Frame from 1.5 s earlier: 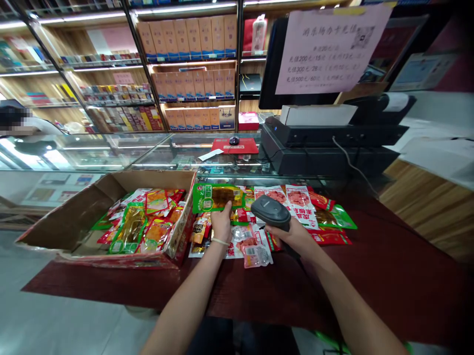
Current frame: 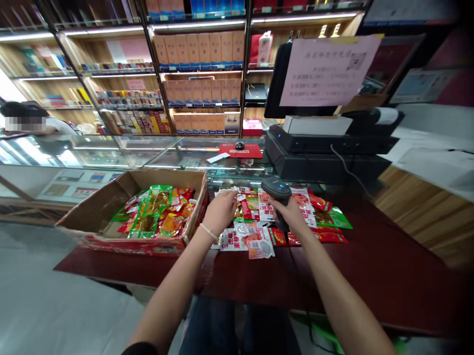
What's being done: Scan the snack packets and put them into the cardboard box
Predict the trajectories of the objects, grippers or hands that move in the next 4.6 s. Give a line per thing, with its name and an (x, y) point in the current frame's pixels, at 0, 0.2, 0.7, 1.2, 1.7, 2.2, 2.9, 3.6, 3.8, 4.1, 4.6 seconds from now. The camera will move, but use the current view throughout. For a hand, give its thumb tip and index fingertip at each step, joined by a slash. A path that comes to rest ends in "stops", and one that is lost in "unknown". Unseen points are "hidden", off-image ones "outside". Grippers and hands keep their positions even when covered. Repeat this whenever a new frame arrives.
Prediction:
black handheld barcode scanner: (277, 193) (282, 193) (292, 193) (281, 198) (265, 206) (264, 207) (262, 195) (247, 197) (261, 196) (286, 196) (320, 193)
small clear snack packet: hidden hidden (248, 194) (239, 200) (238, 195) (238, 195) (201, 180) hidden hidden hidden hidden
white and red snack packet: (266, 206) (266, 206) (266, 206) (266, 206) (266, 206) (266, 206) (266, 206) (266, 206) (266, 206) (266, 206) (281, 197)
left hand: (236, 201)/(241, 193) (246, 199)/(247, 191) (257, 199)/(255, 194) (230, 192)/(232, 196) (241, 197)/(236, 193) (241, 199)/(237, 194) (198, 181)/(201, 173) (186, 202)/(193, 193) (224, 206)/(231, 197) (249, 210)/(254, 203) (291, 229)/(290, 207)
right hand: (267, 199)/(270, 204) (273, 198)/(276, 204) (282, 198)/(281, 203) (273, 203)/(273, 208) (258, 215)/(259, 216) (257, 216)/(259, 217) (253, 203)/(254, 206) (238, 204)/(241, 206) (252, 202)/(255, 207) (277, 200)/(280, 206) (310, 196)/(309, 202)

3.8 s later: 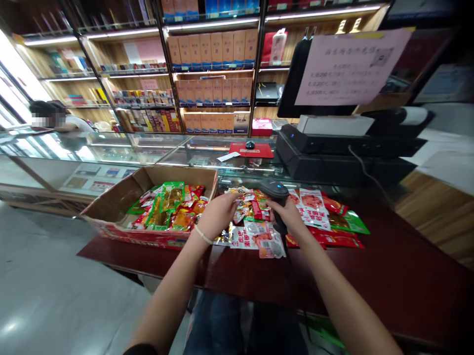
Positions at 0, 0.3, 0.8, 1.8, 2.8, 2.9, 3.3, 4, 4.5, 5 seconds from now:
black handheld barcode scanner: (275, 195) (300, 196) (337, 195) (310, 201) (292, 207) (294, 204) (292, 198) (267, 194) (311, 197) (331, 198)
white and red snack packet: (293, 199) (293, 199) (295, 197) (264, 204) (246, 196) (251, 197) (241, 173) (147, 202) stops
white and red snack packet: (313, 205) (313, 205) (313, 205) (313, 205) (313, 205) (313, 205) (313, 205) (313, 205) (313, 205) (281, 205)
left hand: (237, 203)/(244, 195) (261, 209)/(266, 202) (303, 230)/(302, 207) (253, 198)/(250, 197) (235, 191)/(230, 191) (239, 191)/(233, 190) (228, 162)/(221, 156) (188, 180)/(190, 175) (276, 211)/(279, 201) (282, 223)/(290, 206)
right hand: (265, 200)/(267, 206) (290, 200)/(294, 207) (326, 197)/(324, 204) (300, 206)/(301, 209) (284, 215)/(287, 218) (286, 213)/(288, 217) (283, 205)/(285, 210) (258, 203)/(261, 204) (301, 202)/(303, 208) (321, 203)/(320, 208)

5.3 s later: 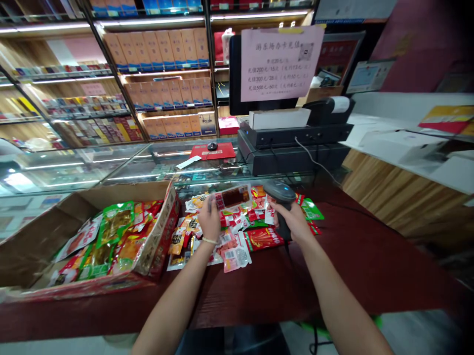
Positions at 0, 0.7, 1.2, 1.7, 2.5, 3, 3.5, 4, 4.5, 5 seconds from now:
black handheld barcode scanner: (280, 195) (254, 209) (259, 207) (249, 202) (223, 210) (271, 231) (267, 217) (244, 222) (244, 225) (250, 213)
white and red snack packet: (232, 197) (221, 201) (220, 198) (161, 183) (65, 252) stops
small clear and pink snack packet: (236, 258) (236, 258) (236, 258) (236, 258) (236, 258) (237, 254) (222, 213) (204, 204) (208, 206) (208, 200)
left hand: (216, 202)/(216, 196) (205, 203)/(207, 201) (206, 201)/(208, 197) (116, 188)/(123, 179) (122, 226)/(131, 212) (233, 260)/(234, 252) (221, 211)/(220, 215) (207, 209)/(201, 215) (210, 210)/(203, 210) (210, 206)/(206, 203)
right hand: (270, 202)/(272, 208) (246, 219)/(249, 220) (251, 214)/(251, 223) (240, 210)/(244, 214) (215, 224)/(226, 226) (261, 244)/(274, 254) (258, 229)/(266, 237) (240, 234)/(240, 217) (241, 237)/(238, 226) (244, 227)/(254, 234)

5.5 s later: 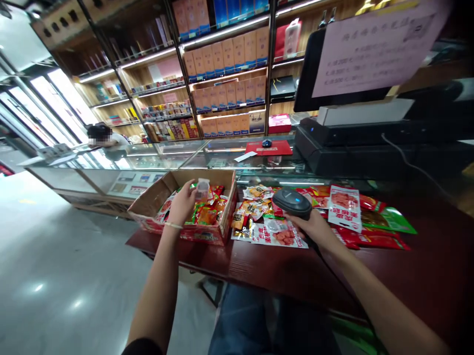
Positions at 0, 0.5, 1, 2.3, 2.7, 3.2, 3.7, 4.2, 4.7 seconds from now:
black handheld barcode scanner: (293, 205) (301, 200) (324, 194) (331, 197) (331, 197) (318, 204) (322, 200) (298, 200) (295, 194)
red and orange snack packet: hidden hidden (288, 198) (285, 189) (282, 185) (278, 188) (278, 170) (208, 192) hidden
left hand: (197, 191)/(197, 183) (225, 196)/(230, 189) (286, 208)/(292, 204) (273, 198)/(274, 196) (277, 195)/(275, 189) (273, 195)/(271, 190) (272, 180)/(271, 174) (204, 190)/(204, 181) (251, 197)/(257, 188)
right hand: (284, 215)/(285, 215) (290, 211)/(298, 215) (315, 200)/(320, 209) (321, 203)/(327, 215) (320, 204)/(327, 215) (310, 212)/(308, 207) (313, 208)/(325, 221) (290, 208)/(300, 216) (287, 203)/(293, 208)

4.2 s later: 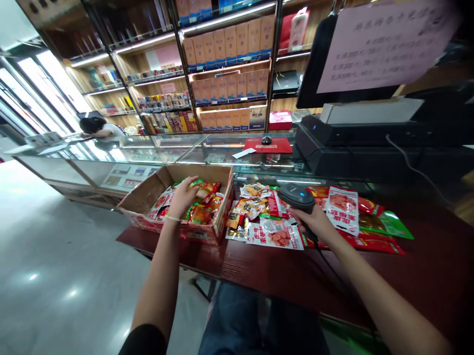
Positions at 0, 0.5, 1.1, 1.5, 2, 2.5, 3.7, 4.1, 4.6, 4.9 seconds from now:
black handheld barcode scanner: (297, 201) (293, 195) (316, 195) (315, 195) (309, 197) (307, 197) (308, 196) (284, 194) (285, 193) (308, 195)
small orange and silver snack packet: hidden hidden hidden (267, 197) (267, 189) (273, 188) (275, 175) (220, 193) (158, 214) (158, 214)
left hand: (199, 186)/(200, 177) (248, 196)/(255, 187) (275, 199)/(269, 189) (273, 197)/(277, 193) (272, 190)/(265, 188) (274, 192)/(271, 186) (271, 173)/(267, 170) (191, 178)/(190, 172) (228, 191)/(233, 184) (267, 197)/(272, 190)
right hand: (288, 209)/(297, 217) (285, 204)/(291, 209) (307, 200)/(309, 207) (305, 201)/(309, 208) (299, 203)/(309, 214) (297, 204)/(308, 216) (297, 202)/(301, 208) (273, 203)/(279, 210) (275, 202)/(282, 210) (298, 201)/(303, 209)

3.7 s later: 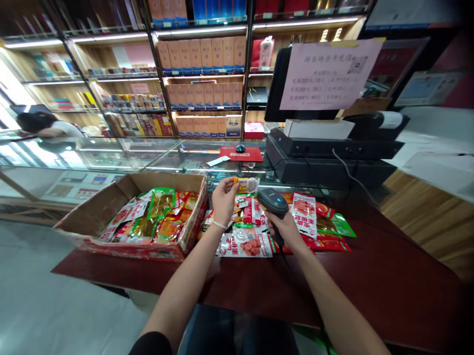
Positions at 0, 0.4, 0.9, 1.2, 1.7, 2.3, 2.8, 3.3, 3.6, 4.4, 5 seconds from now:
black handheld barcode scanner: (273, 205) (251, 204) (253, 203) (273, 203) (280, 204) (280, 206) (282, 206) (262, 214) (261, 216) (258, 206) (249, 209)
small orange and silver snack packet: (245, 184) (190, 205) (115, 233) stops
small clear snack packet with label: hidden hidden hidden hidden hidden (244, 235) (246, 217) (233, 202) (228, 199) (206, 186) (180, 198)
left hand: (239, 184)/(236, 180) (153, 190)/(153, 183) (194, 205)/(200, 197) (237, 207)/(242, 200) (243, 208)/(247, 205) (247, 218)/(252, 212) (249, 213)/(250, 209) (233, 200)/(233, 200) unknown
right hand: (264, 211)/(268, 216) (241, 214)/(248, 220) (244, 212)/(250, 220) (265, 210)/(270, 217) (271, 210)/(276, 219) (272, 211)/(276, 220) (273, 211)/(275, 215) (257, 223)/(259, 212) (256, 227)/(259, 224) (250, 214)/(257, 221) (240, 219)/(245, 223)

